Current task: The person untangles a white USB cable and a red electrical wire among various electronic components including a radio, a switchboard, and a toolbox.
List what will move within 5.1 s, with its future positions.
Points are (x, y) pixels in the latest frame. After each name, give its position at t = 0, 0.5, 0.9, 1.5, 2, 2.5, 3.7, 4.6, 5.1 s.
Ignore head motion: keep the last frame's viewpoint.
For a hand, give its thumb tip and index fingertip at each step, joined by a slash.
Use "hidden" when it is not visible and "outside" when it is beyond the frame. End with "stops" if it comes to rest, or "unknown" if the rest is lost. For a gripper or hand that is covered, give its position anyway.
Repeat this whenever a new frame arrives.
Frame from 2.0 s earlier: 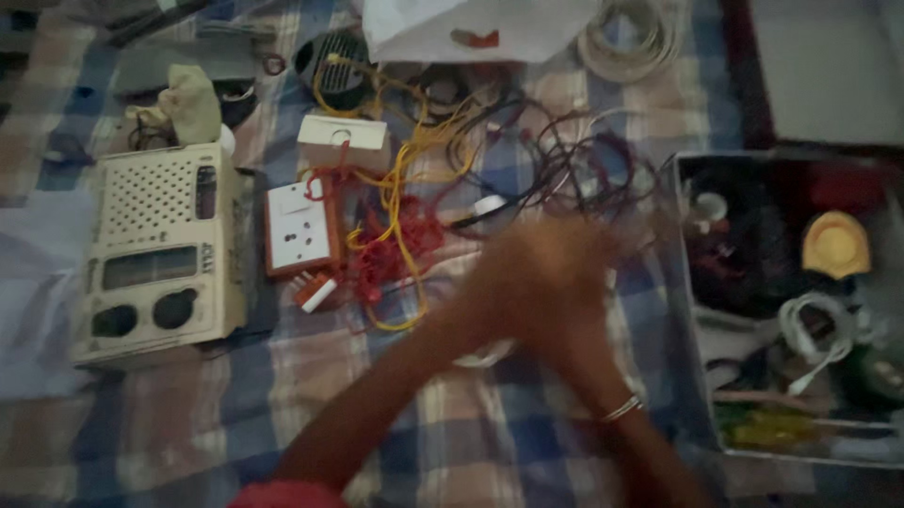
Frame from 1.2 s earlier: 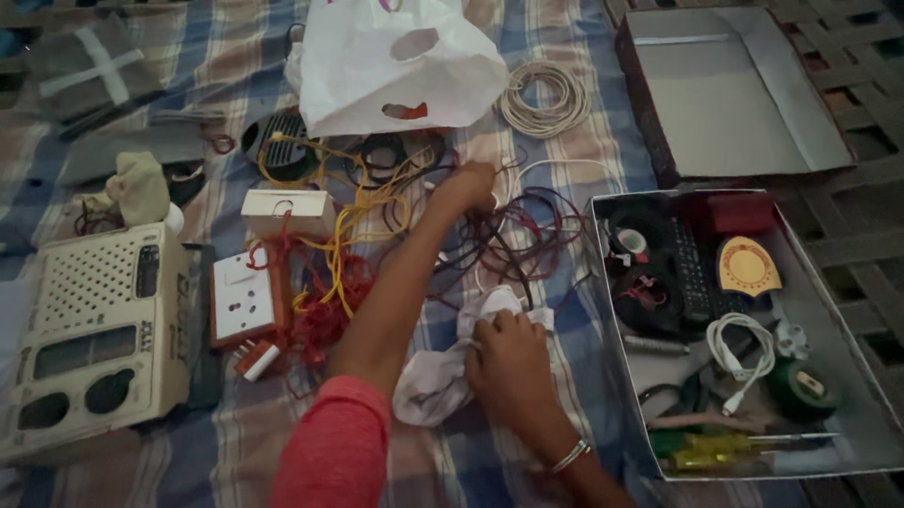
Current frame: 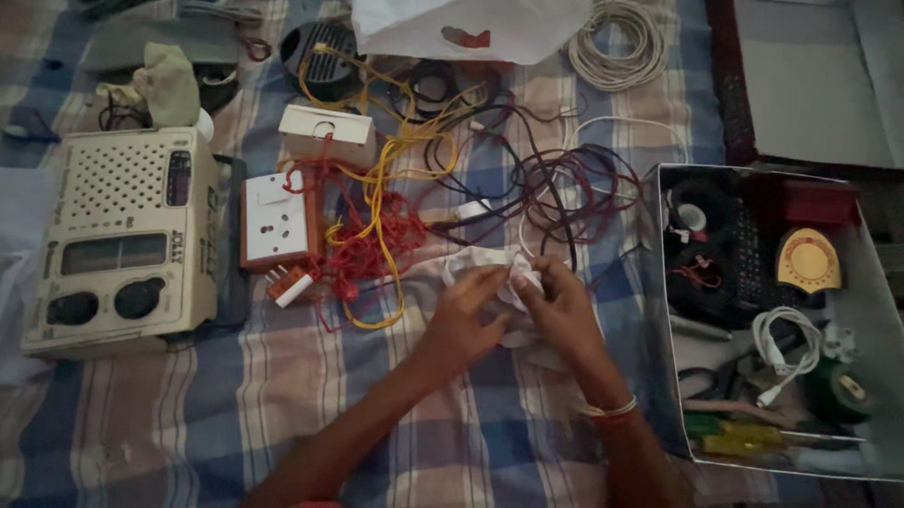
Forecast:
white wiping cloth: (508, 289) (511, 287) (497, 312) (491, 305) (506, 314) (507, 334) (505, 308) (509, 322) (498, 307)
small round white plastic fitting: (511, 277) (476, 280) (489, 268) (477, 271) (484, 277) (506, 282) (487, 266) (498, 274) (482, 273)
left hand: (505, 312)/(507, 271) (470, 267)/(486, 264) (478, 284)/(486, 247) (471, 272)/(484, 264) (482, 292)/(487, 254) (525, 306)/(505, 260) (497, 282)/(488, 237) (502, 300)/(498, 258) (488, 289)/(492, 259)
right hand: (515, 283)/(520, 273) (498, 306)/(488, 270) (508, 285)/(507, 262) (494, 297)/(488, 277) (504, 300)/(508, 297) (536, 287)/(524, 271) (523, 288)/(525, 274) (517, 288)/(523, 272) (500, 302)/(502, 265)

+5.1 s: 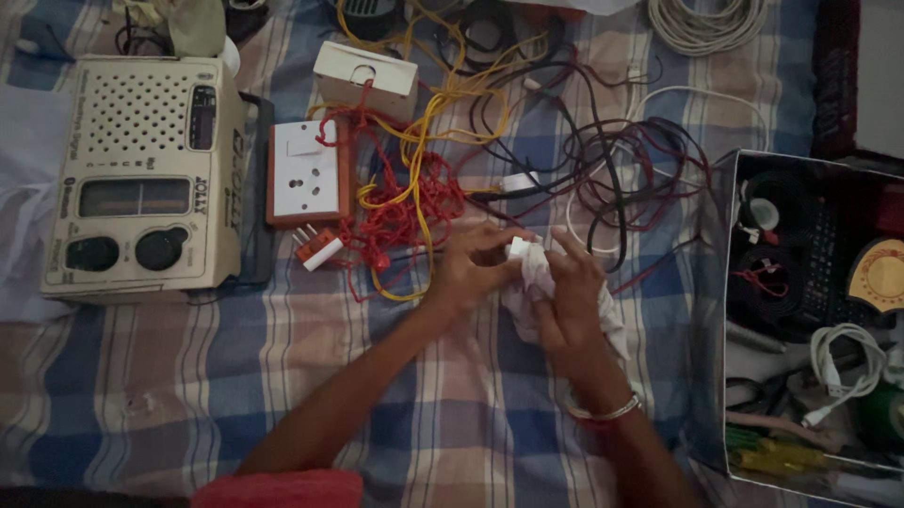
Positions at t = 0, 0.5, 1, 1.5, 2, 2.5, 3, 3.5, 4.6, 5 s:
white wiping cloth: (534, 294) (544, 296) (532, 282) (533, 295) (533, 308) (540, 313) (535, 321) (551, 318) (545, 316) (555, 336)
small round white plastic fitting: (517, 250) (525, 259) (519, 259) (519, 255) (524, 260) (523, 267) (520, 270) (578, 285) (557, 266) (570, 294)
left hand: (521, 268)/(530, 236) (533, 284)/(535, 239) (527, 285)/(528, 241) (528, 279)/(517, 237) (529, 290)/(525, 245) (533, 286)/(509, 268) (542, 284)/(522, 255) (715, 407)/(732, 362) (558, 300)/(570, 259) (571, 335)/(584, 287)
right hand: (536, 288)/(546, 248) (561, 281)/(550, 251) (529, 260)/(535, 247) (546, 266)/(534, 259) (535, 268)/(531, 242) (528, 258)/(525, 259) (534, 273)/(526, 276) (618, 233)/(569, 270) (583, 238)/(554, 247) (613, 241)/(560, 255)

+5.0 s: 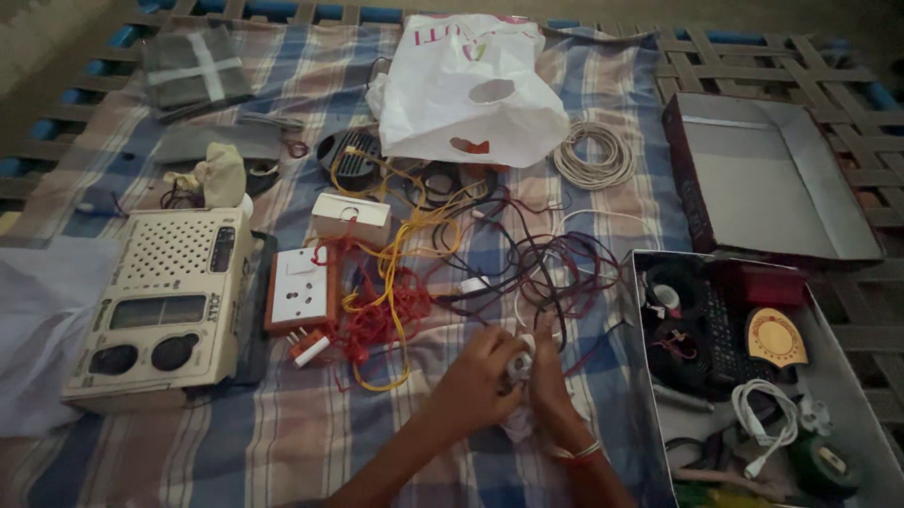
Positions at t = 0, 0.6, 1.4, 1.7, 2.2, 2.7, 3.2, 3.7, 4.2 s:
white wiping cloth: (518, 409) (514, 397) (506, 392) (501, 391) (501, 391) (503, 386) (503, 388) (517, 381) (489, 378)
small round white plastic fitting: (520, 364) (492, 342) (496, 334) (495, 326) (492, 334) (489, 334) (492, 332) (501, 338) (483, 291)
left hand: (522, 393)/(524, 350) (510, 351)/(492, 332) (500, 350)/(499, 318) (492, 339)/(492, 318) (497, 344)/(493, 328) (496, 346)/(495, 328) (496, 341)/(499, 327) (502, 351)/(502, 327) (494, 308)/(489, 282)
right hand: (548, 320)/(513, 339) (503, 341)/(503, 336) (511, 344)/(511, 332) (505, 356)/(502, 335) (506, 343)/(506, 331) (511, 353)/(504, 342) (513, 356)/(502, 341) (515, 338)/(515, 326) (487, 340)/(491, 320)

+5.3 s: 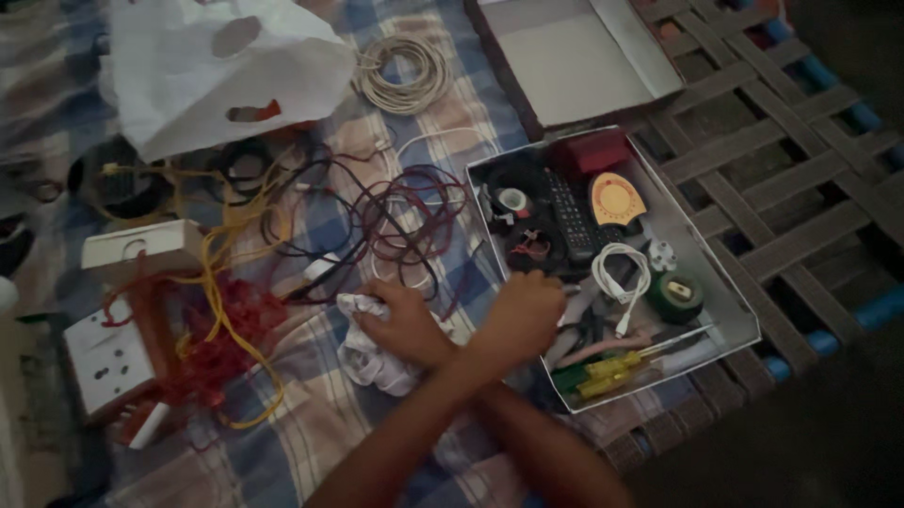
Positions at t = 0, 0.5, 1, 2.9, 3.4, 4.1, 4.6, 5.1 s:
white wiping cloth: (370, 350) (361, 349) (375, 363) (375, 367) (374, 347) (411, 320) (390, 341) (297, 336)
loose white USB cable: (394, 190) (394, 190) (397, 170) hidden hidden (54, 260) (165, 353) (135, 380)
left hand: (552, 322)/(551, 314) (521, 273)/(517, 266) (393, 231)/(386, 212) unknown
right hand: (359, 318)/(361, 300) (355, 322)/(358, 304) (355, 322)/(353, 298) (358, 327)/(366, 315) (377, 298)/(393, 255) (410, 275)/(412, 259) (379, 288)/(389, 270) (290, 261)/(304, 243)

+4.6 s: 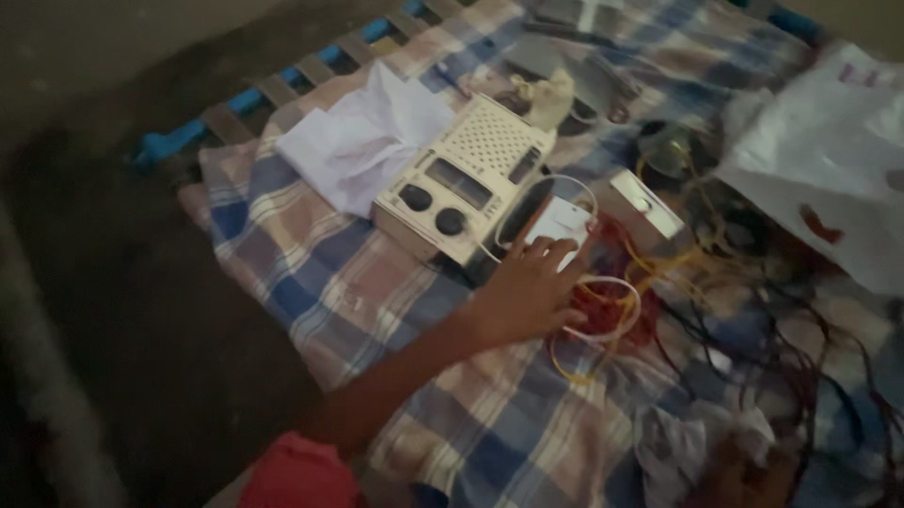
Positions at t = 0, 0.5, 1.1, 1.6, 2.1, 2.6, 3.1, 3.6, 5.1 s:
white wiping cloth: (685, 444) (656, 364) (539, 238) (586, 241) (598, 204) (543, 224) (559, 228) (541, 249) (567, 233)
loose white USB cable: (614, 286) (576, 276) (630, 291) (540, 299) (532, 303) (527, 304) (525, 288) (540, 309) (521, 293)
left hand: (584, 313)/(579, 263) (486, 240)/(488, 212) (549, 179)/(546, 147) (595, 235)/(603, 204) (577, 200)/(583, 174) (553, 181)/(561, 157) (575, 190)/(571, 172) (582, 178)/(578, 164) (579, 160)/(577, 157)
right hand: (739, 410)/(762, 410) (744, 331)/(768, 331) (563, 208)/(570, 174) (625, 196)/(624, 175) (615, 199)/(606, 168) (573, 212)/(572, 198) (565, 195)/(589, 173) (581, 191)/(571, 213) (606, 198)/(614, 170)

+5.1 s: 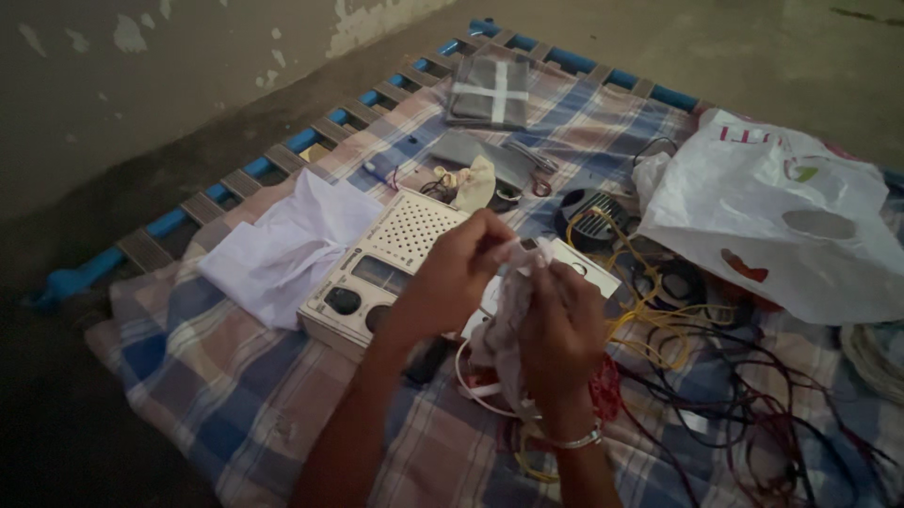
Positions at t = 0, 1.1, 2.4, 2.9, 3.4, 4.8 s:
white wiping cloth: (508, 322) (537, 340) (525, 343) stops
loose white USB cable: (470, 388) (489, 397) (482, 396) stops
left hand: (511, 251)/(509, 249) (529, 282)/(553, 260) (543, 274)/(547, 262) (540, 268)/(547, 255) (541, 274)/(552, 258) (534, 261)/(547, 250)
right hand: (541, 285)/(542, 259) (571, 281)/(566, 271) (566, 275)/(552, 290) (563, 283)/(568, 270) (564, 287)/(566, 276) (548, 285)/(554, 271)

